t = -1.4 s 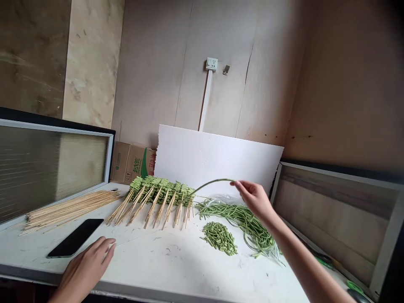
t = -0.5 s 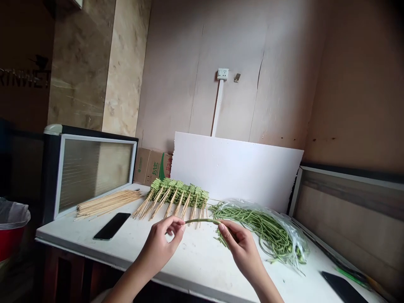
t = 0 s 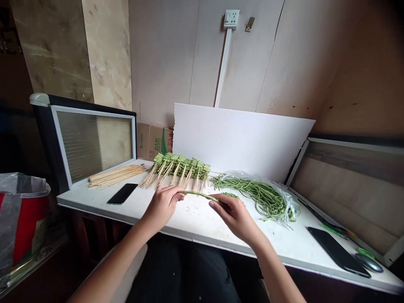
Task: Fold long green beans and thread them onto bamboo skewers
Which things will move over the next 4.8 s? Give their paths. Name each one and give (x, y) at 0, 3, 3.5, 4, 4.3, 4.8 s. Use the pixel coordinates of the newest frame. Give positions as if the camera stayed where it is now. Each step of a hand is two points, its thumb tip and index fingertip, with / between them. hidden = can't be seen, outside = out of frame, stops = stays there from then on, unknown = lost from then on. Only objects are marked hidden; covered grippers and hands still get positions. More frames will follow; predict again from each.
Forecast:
long green bean: (194, 193) (180, 212) (174, 211) (176, 210) (177, 212) (165, 221)
right hand: (210, 203)/(205, 201) (209, 209)/(208, 209) (205, 212)/(204, 206) (213, 204)/(212, 192) (213, 202)/(212, 201) (206, 207)/(204, 210)

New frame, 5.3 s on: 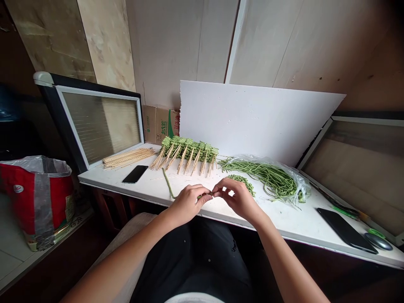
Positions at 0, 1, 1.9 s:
long green bean: (173, 196) (177, 191) (184, 193)
green bean tip: hidden (235, 176) (253, 185)
right hand: (218, 191)/(214, 193) (235, 176)/(234, 176) (252, 181)/(250, 185)

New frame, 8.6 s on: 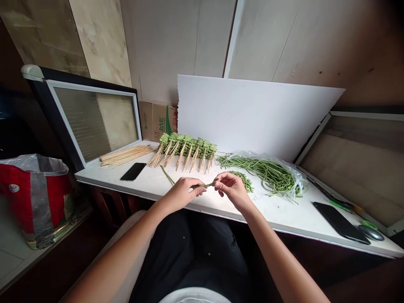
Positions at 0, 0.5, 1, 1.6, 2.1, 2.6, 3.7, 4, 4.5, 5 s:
short green bean piece: hidden hidden (217, 190) (224, 186) (229, 189) stops
left hand: (208, 189)/(207, 192) (208, 189)/(211, 189) (207, 189)/(205, 198) (203, 182)/(209, 180) (208, 187)/(205, 178) (209, 191)/(207, 189) (209, 187)/(212, 192) (208, 189)/(213, 188) (208, 190)/(208, 182) (207, 190)/(207, 184)
right hand: (214, 183)/(216, 182) (209, 191)/(210, 189) (212, 191)/(213, 192) (224, 186)/(220, 185) (224, 178)/(219, 179) (214, 189)/(213, 188) (223, 181)/(220, 180) (223, 186)/(222, 187) (225, 172)/(216, 179) (226, 190)/(226, 191)

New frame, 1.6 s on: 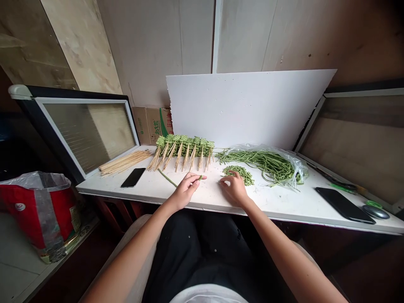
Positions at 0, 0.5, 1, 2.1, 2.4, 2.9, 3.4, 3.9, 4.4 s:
left hand: (200, 181)/(206, 177) (206, 185)/(203, 176) (207, 189)/(206, 187) (206, 185)/(210, 189) (205, 187)/(211, 185) (207, 188)/(206, 180) (206, 187)/(205, 182) (205, 188)/(205, 184) (206, 188)/(204, 181)
right hand: (223, 182)/(220, 182) (221, 174)/(216, 175) (211, 186)/(211, 185) (222, 177)/(219, 176) (223, 182)/(222, 183) (221, 168)/(214, 176) (227, 185)/(226, 187) (227, 180)/(225, 182) (210, 186)/(208, 187)

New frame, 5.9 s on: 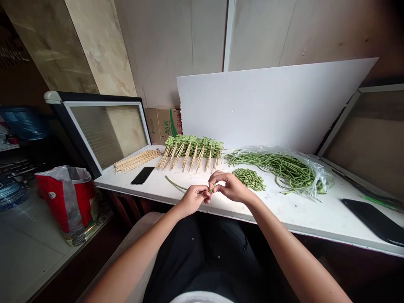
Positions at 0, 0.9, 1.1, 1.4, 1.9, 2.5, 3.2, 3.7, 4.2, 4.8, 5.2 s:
long green bean: (183, 189) (184, 185) (185, 185) (185, 182) (186, 181) (184, 179) (174, 188) (177, 182) (177, 190) (199, 178) (178, 207)
short green bean piece: hidden hidden hidden (212, 178) (227, 185) hidden hidden hidden hidden hidden hidden
short green bean piece: hidden hidden hidden hidden hidden hidden hidden hidden hidden (213, 176) (229, 181)
left hand: (212, 190)/(209, 199) (212, 189)/(208, 197) (213, 188)/(207, 197) (212, 178)/(209, 187) (211, 175)/(216, 176) (214, 176)/(210, 164) (209, 176)/(210, 174) (206, 179)/(213, 183) (207, 176)/(211, 175) (206, 176)/(210, 181) (201, 169)/(205, 169)
right hand: (211, 188)/(210, 190) (210, 186)/(209, 189) (209, 187)/(211, 189) (214, 178)/(212, 178) (227, 183)/(225, 183) (213, 175)/(210, 173) (212, 176)/(211, 175) (212, 178)/(211, 182) (211, 178)/(212, 177) (212, 175)/(213, 178) (225, 178)/(225, 178)

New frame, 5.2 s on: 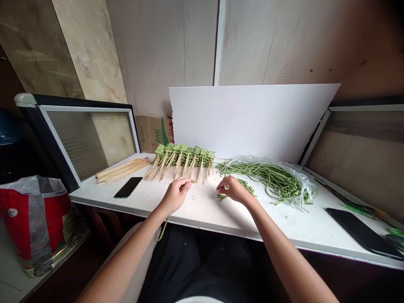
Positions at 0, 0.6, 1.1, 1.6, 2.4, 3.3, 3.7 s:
long green bean: (165, 226) (173, 222) (188, 191) (192, 195) (187, 196) (188, 192) (162, 200)
left hand: (192, 182)/(196, 182) (199, 188)/(198, 178) (201, 188)/(201, 187) (202, 192)/(202, 197) (200, 191)/(200, 196) (201, 191)/(199, 173) (197, 188)/(198, 187)
right hand: (216, 190)/(217, 190) (211, 187)/(209, 184) (207, 185)/(207, 183) (205, 189)/(203, 192) (216, 187)/(219, 188) (205, 189)/(203, 187) (205, 187)/(205, 185)

